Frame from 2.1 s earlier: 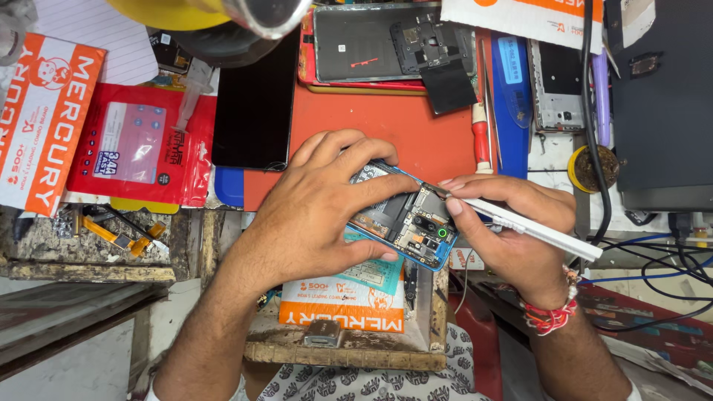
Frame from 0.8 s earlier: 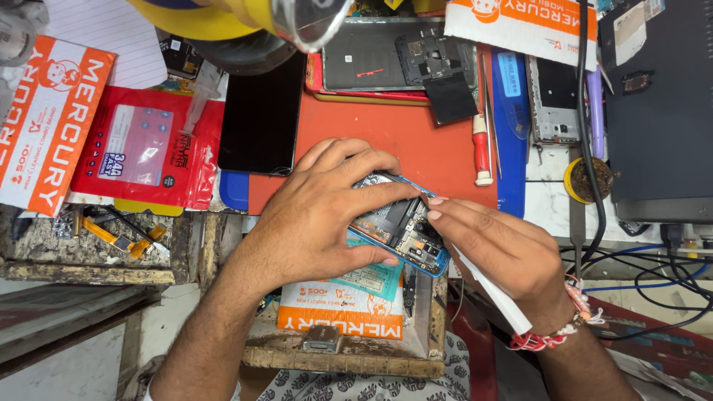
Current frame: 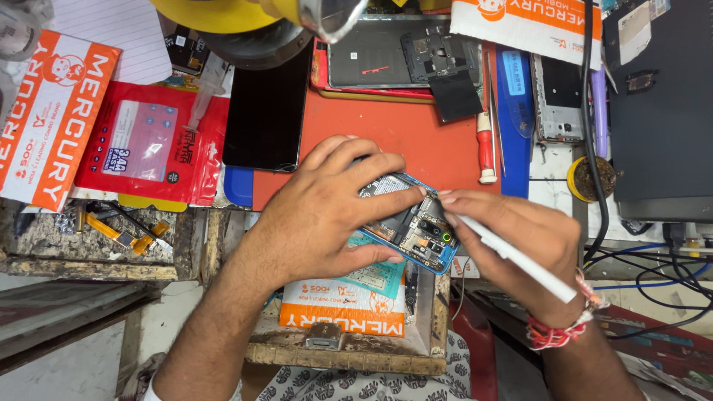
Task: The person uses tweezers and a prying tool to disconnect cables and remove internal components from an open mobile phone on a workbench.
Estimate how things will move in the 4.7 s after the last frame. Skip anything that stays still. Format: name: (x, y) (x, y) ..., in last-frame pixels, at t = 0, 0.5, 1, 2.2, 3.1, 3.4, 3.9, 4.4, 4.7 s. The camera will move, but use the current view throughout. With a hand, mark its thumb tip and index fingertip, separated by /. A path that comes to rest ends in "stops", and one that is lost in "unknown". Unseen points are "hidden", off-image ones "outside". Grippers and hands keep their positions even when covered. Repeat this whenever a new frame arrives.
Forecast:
white craft knife: (508, 252) (486, 279) (481, 285) (515, 242) (483, 282) (482, 285) (517, 248) (518, 236) (518, 234)
right hand: (452, 214)/(451, 197) (452, 232)/(444, 206) (452, 235)/(439, 208) (452, 211)/(451, 196) (448, 229)/(436, 206) (446, 235)/(433, 208) (452, 206)/(457, 191) (446, 205)/(451, 191) (445, 206)/(448, 192)

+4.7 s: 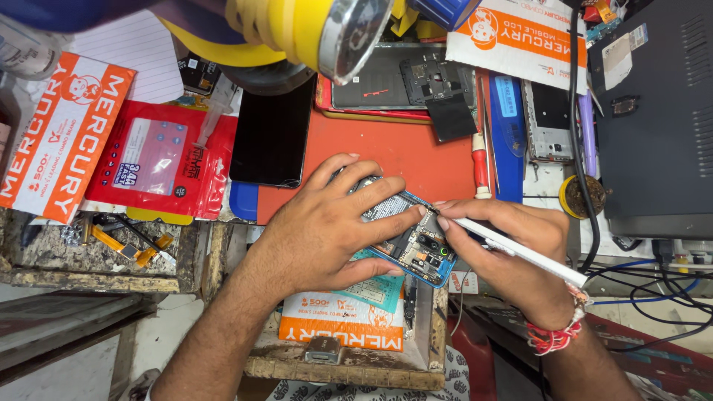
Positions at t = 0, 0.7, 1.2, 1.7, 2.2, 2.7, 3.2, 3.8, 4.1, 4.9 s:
open blue smartphone: (392, 228) (390, 229) (393, 230) (396, 222) (389, 215) (395, 216) (393, 216) (396, 218) (400, 219) (406, 293)
white craft knife: (513, 247) (478, 295) (518, 246) (520, 245) (523, 248) (527, 256) (527, 250) (528, 247) (542, 247) (584, 349)
left hand: (397, 281)/(417, 217) (397, 282)/(416, 215) (396, 281)/(416, 216) (398, 278)/(419, 210) (391, 270)/(421, 212) (394, 268)/(425, 217) (394, 271)/(426, 215) (398, 271)/(426, 215) (397, 271)/(424, 201) (412, 364)/(381, 309)
right hand: (443, 220)/(445, 206) (444, 243)/(433, 220) (448, 214)/(457, 201) (457, 219)/(466, 201) (462, 222)/(473, 210) (463, 224)/(472, 219) (464, 223)/(474, 215) (465, 219)/(475, 211) (479, 222)/(489, 208) (505, 294)/(504, 268)

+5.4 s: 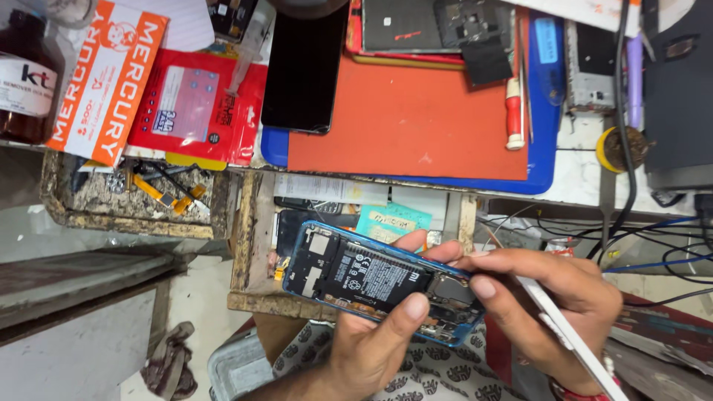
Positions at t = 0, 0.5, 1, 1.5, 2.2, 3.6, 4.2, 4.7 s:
open blue smartphone: (384, 283) (389, 291) (384, 295) stops
white craft knife: (560, 325) (549, 321) (556, 339) (548, 360) (553, 360) (555, 361) (550, 356) (547, 348)
left hand: (417, 302)/(419, 235) (424, 302)/(416, 249) (418, 306)/(409, 253) (423, 312)/(411, 263) (421, 314)/(412, 265) (424, 313)/(414, 261) (424, 312)/(415, 255) (420, 306)/(414, 253)
right hand: (480, 276)/(484, 251) (524, 307)/(522, 245) (498, 315)/(504, 279) (485, 342)/(480, 308) (486, 346)/(476, 313) (484, 341)/(480, 312) (482, 339)/(480, 307) (484, 331)/(479, 299)

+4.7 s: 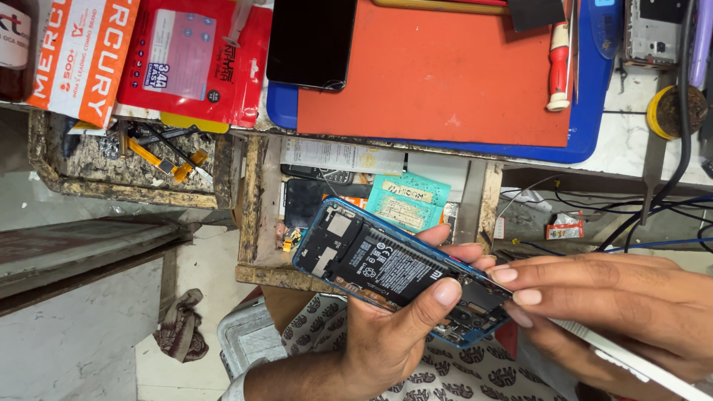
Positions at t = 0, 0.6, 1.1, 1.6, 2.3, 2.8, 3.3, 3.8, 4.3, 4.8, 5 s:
open blue smartphone: (401, 274) (405, 272) (407, 271) (393, 276) (387, 280) (388, 280) (391, 282) (394, 279) (391, 274) (387, 267) (388, 267)
white craft knife: (602, 343) (607, 332) (609, 330) (592, 356) (560, 377) (584, 357) (590, 348) (590, 359) (571, 372) (549, 356) (563, 350)
left hand: (447, 287)/(440, 228) (445, 285)/(439, 227) (446, 287)/(441, 229) (448, 296)/(439, 238) (451, 299)/(439, 245) (450, 298)/(437, 246) (452, 302)/(442, 246) (456, 300)/(444, 242) (451, 294)/(440, 239) (444, 282)/(433, 234) (448, 280)/(435, 236)
right hand: (519, 318)/(522, 284) (526, 298)/(533, 271) (534, 295)/(547, 278) (509, 332)/(512, 299) (501, 351)/(493, 314) (512, 338)/(502, 302) (509, 328)/(510, 293) (503, 329)/(509, 301) (515, 358)/(493, 300) (477, 319)/(484, 279) (490, 321)/(487, 284)

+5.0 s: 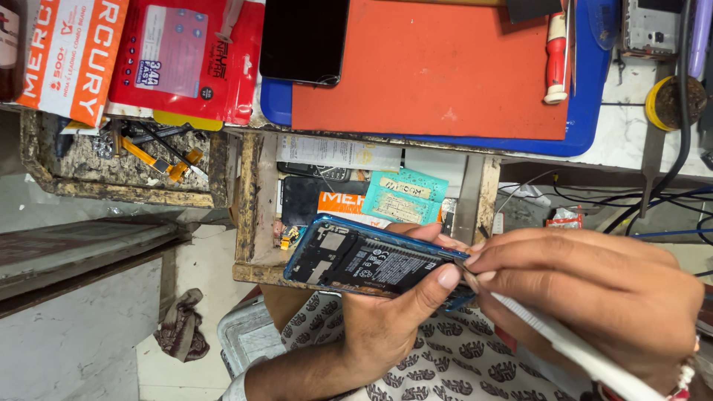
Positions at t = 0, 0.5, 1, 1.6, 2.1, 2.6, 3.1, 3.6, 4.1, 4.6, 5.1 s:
white craft knife: (563, 339) (577, 322) (581, 314) (586, 306) (584, 305) (590, 294) (589, 291) (590, 284) (591, 284) (583, 323) (564, 337)
right hand: (490, 312)/(486, 275) (478, 287)/(487, 265) (484, 289)/(492, 267) (487, 282)/(496, 263) (489, 283)/(499, 262) (492, 276)/(501, 260) (496, 276)/(506, 261) (494, 274)/(509, 260) (497, 271)/(508, 257) (500, 303)/(507, 274) (529, 327)/(485, 279)

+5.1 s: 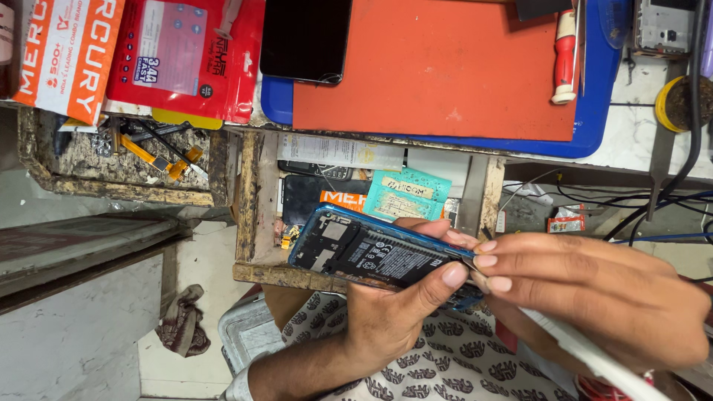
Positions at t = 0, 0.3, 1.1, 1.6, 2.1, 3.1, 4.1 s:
open blue smartphone: (390, 257) (389, 259) (390, 259) (391, 258) (392, 256) (388, 226) (410, 213)
white craft knife: (574, 343) (589, 321) (598, 312) (601, 311) (602, 309) outside outside
metal tweezers: (584, 40) (584, 40) (584, 40) (584, 40) (584, 40) (584, 40) outside
left hand: (452, 274)/(441, 228) (454, 274)/(441, 231) (456, 276)/(444, 233) (456, 277)/(443, 235) (456, 278)/(443, 233) (431, 234)/(415, 186) (419, 208)/(435, 168)
right hand: (537, 331)/(492, 281) (490, 292)/(500, 269) (499, 289)/(514, 271) (500, 289)/(514, 271) (499, 283)/(516, 269) (637, 51)/(651, 92) (592, 57)/(606, 35)

